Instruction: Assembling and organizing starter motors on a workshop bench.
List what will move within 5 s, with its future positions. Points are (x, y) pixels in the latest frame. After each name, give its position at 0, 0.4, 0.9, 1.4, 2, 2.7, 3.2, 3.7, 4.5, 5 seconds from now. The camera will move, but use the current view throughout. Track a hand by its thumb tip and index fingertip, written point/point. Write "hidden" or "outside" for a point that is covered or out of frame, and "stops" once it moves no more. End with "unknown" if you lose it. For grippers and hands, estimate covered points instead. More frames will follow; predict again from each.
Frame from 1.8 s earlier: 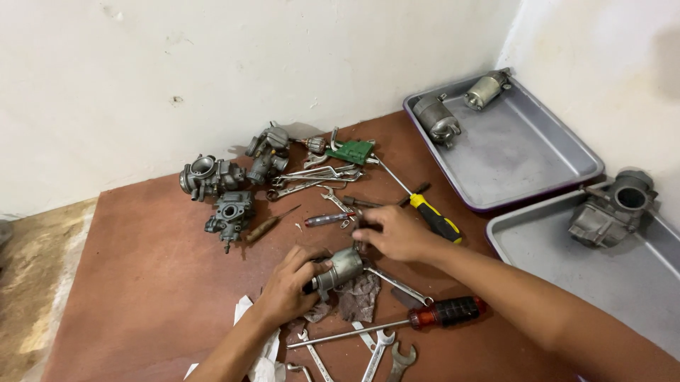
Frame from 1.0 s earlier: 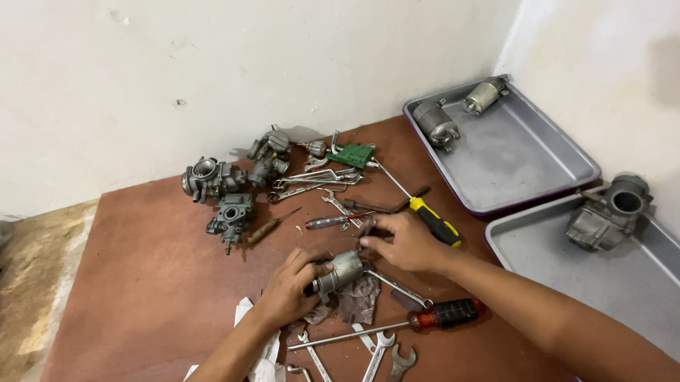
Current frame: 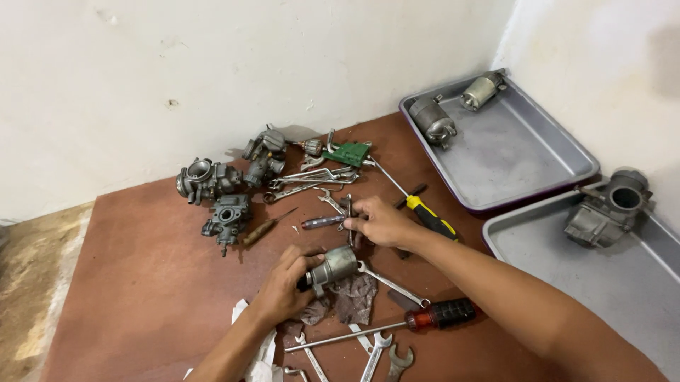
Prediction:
small T-handle socket wrench: (351, 219) (353, 225) (360, 232) (363, 242) (352, 234) (342, 234) (336, 233) (345, 231) (363, 228) (360, 246)
left hand: (317, 283)/(322, 259) (326, 298)/(325, 263) (337, 306)/(331, 261) (324, 298)/(326, 254) (330, 298)/(323, 260) stops
right hand: (349, 225)/(352, 231) (354, 233)/(355, 237) (358, 242)/(354, 239) (355, 250)/(354, 248) (343, 227)/(354, 247) (345, 211)/(343, 241) (334, 206)/(346, 227) (326, 200)/(334, 222) (371, 194)/(379, 227) (375, 214)/(381, 246)

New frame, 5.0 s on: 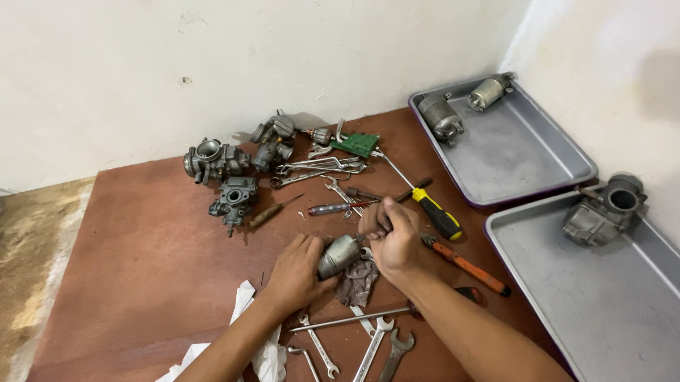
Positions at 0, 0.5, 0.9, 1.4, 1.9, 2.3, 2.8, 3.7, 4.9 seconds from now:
silver starter motor: (338, 256) (339, 256) (337, 257) (337, 256) (334, 257) (309, 235) (296, 226) (297, 237) (319, 233)
small T-handle socket wrench: (373, 227) (372, 227) (352, 212) (358, 214) (362, 215) (379, 222) (401, 232) stops
dirty grey rag: (357, 282) (357, 282) (357, 282) (357, 282) (357, 282) (357, 282) (336, 270) (318, 258) (321, 268)
left hand: (335, 280)/(329, 242) (333, 281)/(327, 244) (333, 281)/(326, 245) (334, 279)/(326, 245) (330, 281)/(324, 247) (330, 257)/(313, 241) (292, 231)/(290, 226) (275, 226)/(298, 228) (292, 242)/(297, 228)
right hand: (386, 199)/(390, 231) (374, 210)/(384, 240) (352, 196)/(360, 225) (339, 187)/(340, 204) (355, 214)/(365, 230) (362, 243)/(373, 245) (341, 255)/(348, 248) (300, 238)/(299, 212) (298, 247)/(306, 209)

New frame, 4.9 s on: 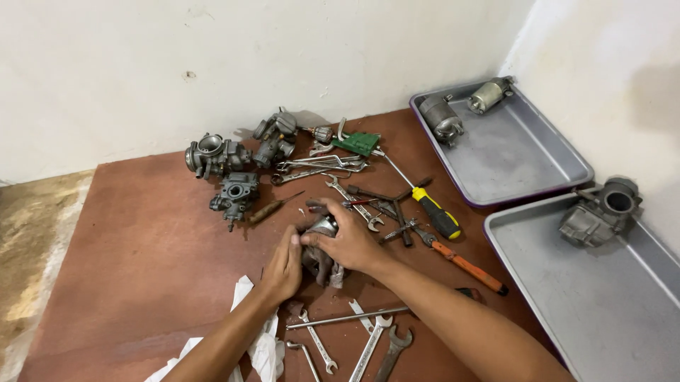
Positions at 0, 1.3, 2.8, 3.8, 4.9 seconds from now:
silver starter motor: (321, 230) (313, 239) (308, 241) (302, 236) (316, 238)
dirty grey rag: (323, 264) (344, 272) (356, 284) stops
left hand: (295, 238)/(299, 226) (326, 265)/(296, 207) (308, 249)/(306, 213) (267, 225)/(297, 203) (246, 213)/(294, 196)
right hand: (301, 243)/(309, 207) (330, 261)/(318, 216) (320, 261)/(317, 223) (300, 243)/(319, 250) (318, 256)/(317, 213)

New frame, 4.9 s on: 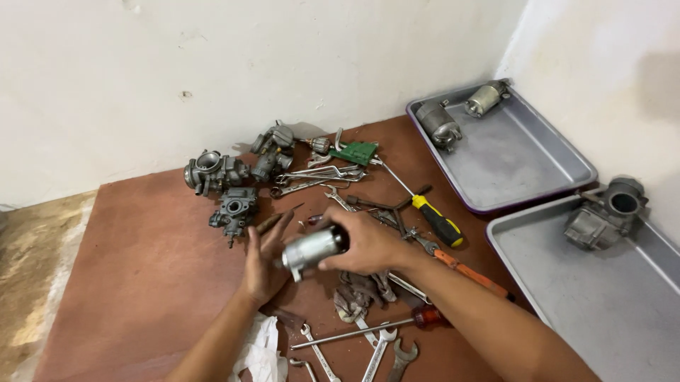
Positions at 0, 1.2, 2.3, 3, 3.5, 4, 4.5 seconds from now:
silver starter motor: (314, 249) (397, 181) (338, 208) (441, 116) (491, 89) (480, 101) (475, 104)
left hand: (244, 227)/(292, 207) (313, 232)/(317, 224) (317, 212)/(319, 188) (414, 127)/(394, 115) (459, 133)/(441, 108) stops
right hand: (318, 267)/(315, 223) (397, 192)/(397, 173) (344, 231)/(340, 200) (423, 144)/(443, 124) (471, 111)/(494, 97) (465, 124)/(485, 110) (466, 133)/(479, 111)

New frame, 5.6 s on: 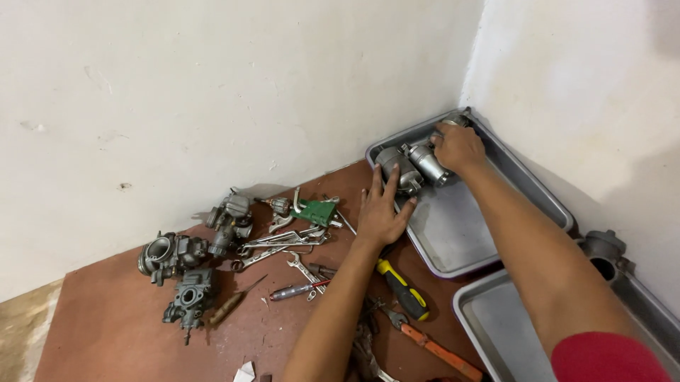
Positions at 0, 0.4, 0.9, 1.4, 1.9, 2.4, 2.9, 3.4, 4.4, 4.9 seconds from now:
silver starter motor: (426, 163) (426, 163) (426, 163) (425, 163) (430, 153) (431, 145) (435, 167) stops
brass-tinted starter motor: (455, 124) (456, 124) (459, 131) (465, 140) stops
left hand: (415, 201)/(397, 164) (415, 201)/(397, 165) (415, 203)/(398, 166) (414, 202)/(397, 165) (413, 203)/(395, 165) (421, 213)/(374, 168) (417, 211)/(370, 171) (370, 195)/(361, 179) (241, 284)/(258, 285) (237, 299)/(255, 304)
right hand: (437, 137)/(441, 128) (447, 146)/(440, 137) (469, 150)/(455, 140) (431, 185)/(422, 157) (436, 172)/(429, 144) (408, 196)/(398, 172) (431, 194)/(409, 163) (444, 203)/(433, 184) (304, 328)/(302, 307) (291, 336)/(292, 326)

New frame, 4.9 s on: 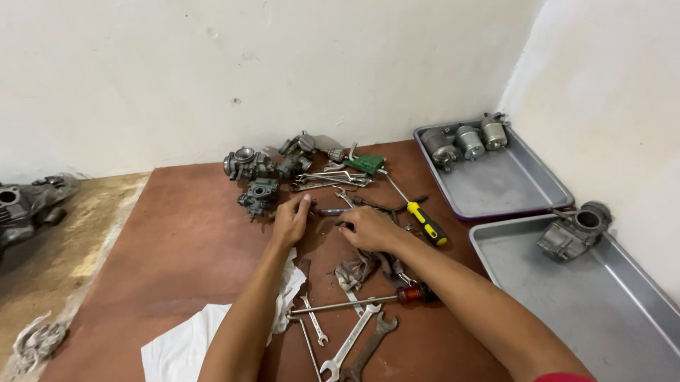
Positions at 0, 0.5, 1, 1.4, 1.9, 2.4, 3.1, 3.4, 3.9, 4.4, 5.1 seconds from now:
crumpled white cloth: (289, 289) (289, 289) (291, 291) (284, 293) (273, 291) (226, 346) (255, 338) (255, 338) hidden hidden hidden
left hand: (305, 196)/(313, 209) (329, 189)/(329, 199) (290, 181)/(321, 198) (260, 172)/(307, 181) (190, 144)/(246, 141) (125, 113)/(200, 96) (211, 127)/(262, 119) (243, 133)/(282, 140) (303, 160)/(298, 171) (309, 177)/(302, 175) (309, 178)/(302, 174)
right hand: (342, 229)/(341, 226) (330, 244)/(329, 239) (303, 285)/(299, 270) (291, 276)/(290, 277) (290, 289)/(282, 283) (234, 348)/(229, 343) (293, 319)/(276, 307) (322, 233)/(322, 228) (339, 196)/(342, 193) stops

